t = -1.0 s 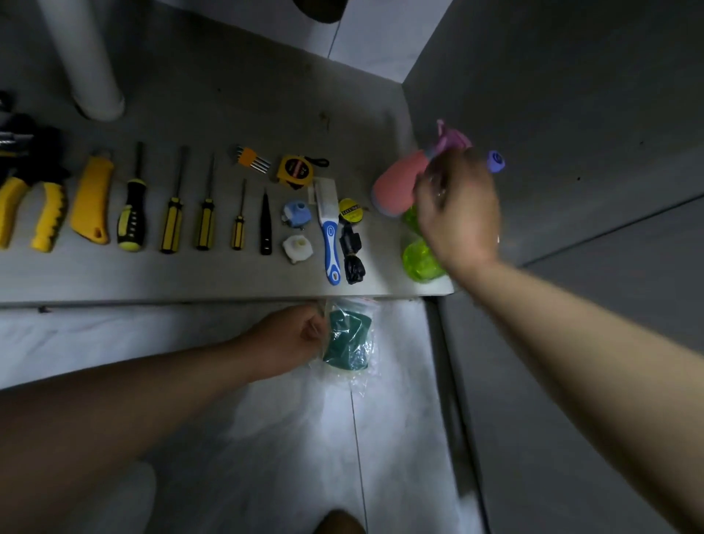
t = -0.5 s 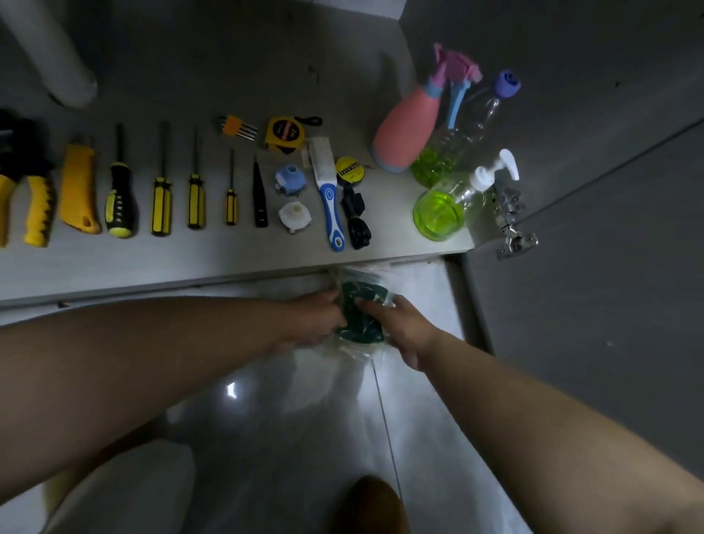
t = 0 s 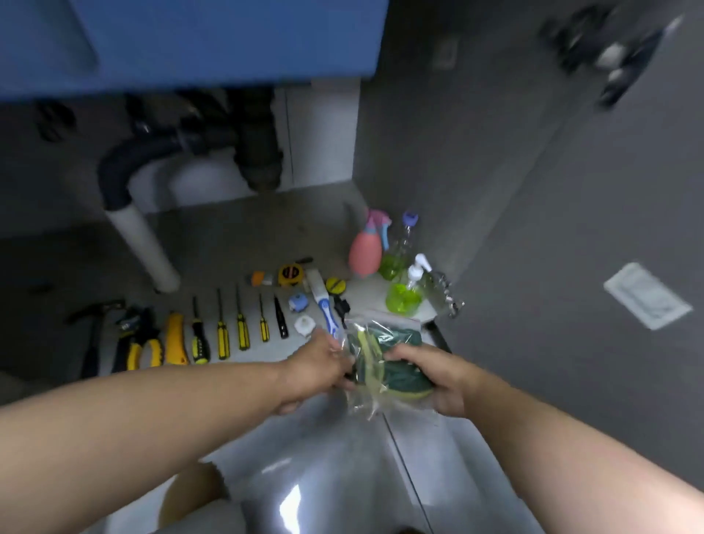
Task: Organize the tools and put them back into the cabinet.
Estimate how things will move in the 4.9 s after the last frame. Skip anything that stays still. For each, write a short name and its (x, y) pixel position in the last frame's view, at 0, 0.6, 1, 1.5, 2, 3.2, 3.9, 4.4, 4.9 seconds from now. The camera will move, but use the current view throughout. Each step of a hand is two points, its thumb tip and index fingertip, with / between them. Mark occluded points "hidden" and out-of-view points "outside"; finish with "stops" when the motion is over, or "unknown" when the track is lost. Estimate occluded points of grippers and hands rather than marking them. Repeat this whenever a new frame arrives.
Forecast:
bunch of bagged green-and-yellow sponges: (387, 364) (314, 320) (308, 260) (294, 266) (338, 251) (316, 287) (355, 305) (385, 300) (373, 291)
left hand: (358, 358)/(348, 356) (304, 300)/(321, 226) (318, 249)/(213, 142) (273, 190)/(263, 133) (261, 198)/(271, 132) (361, 262)/(323, 209) (374, 296)/(372, 299) (394, 288)/(385, 299) (378, 253)/(375, 238)
right hand: (382, 362)/(376, 362) (351, 325)/(326, 256) (388, 252)/(404, 197) (297, 275)/(322, 180) (343, 267)/(384, 180) (323, 288)/(394, 166) (357, 323)/(364, 289) (385, 304)/(387, 301) (375, 293)/(392, 314)

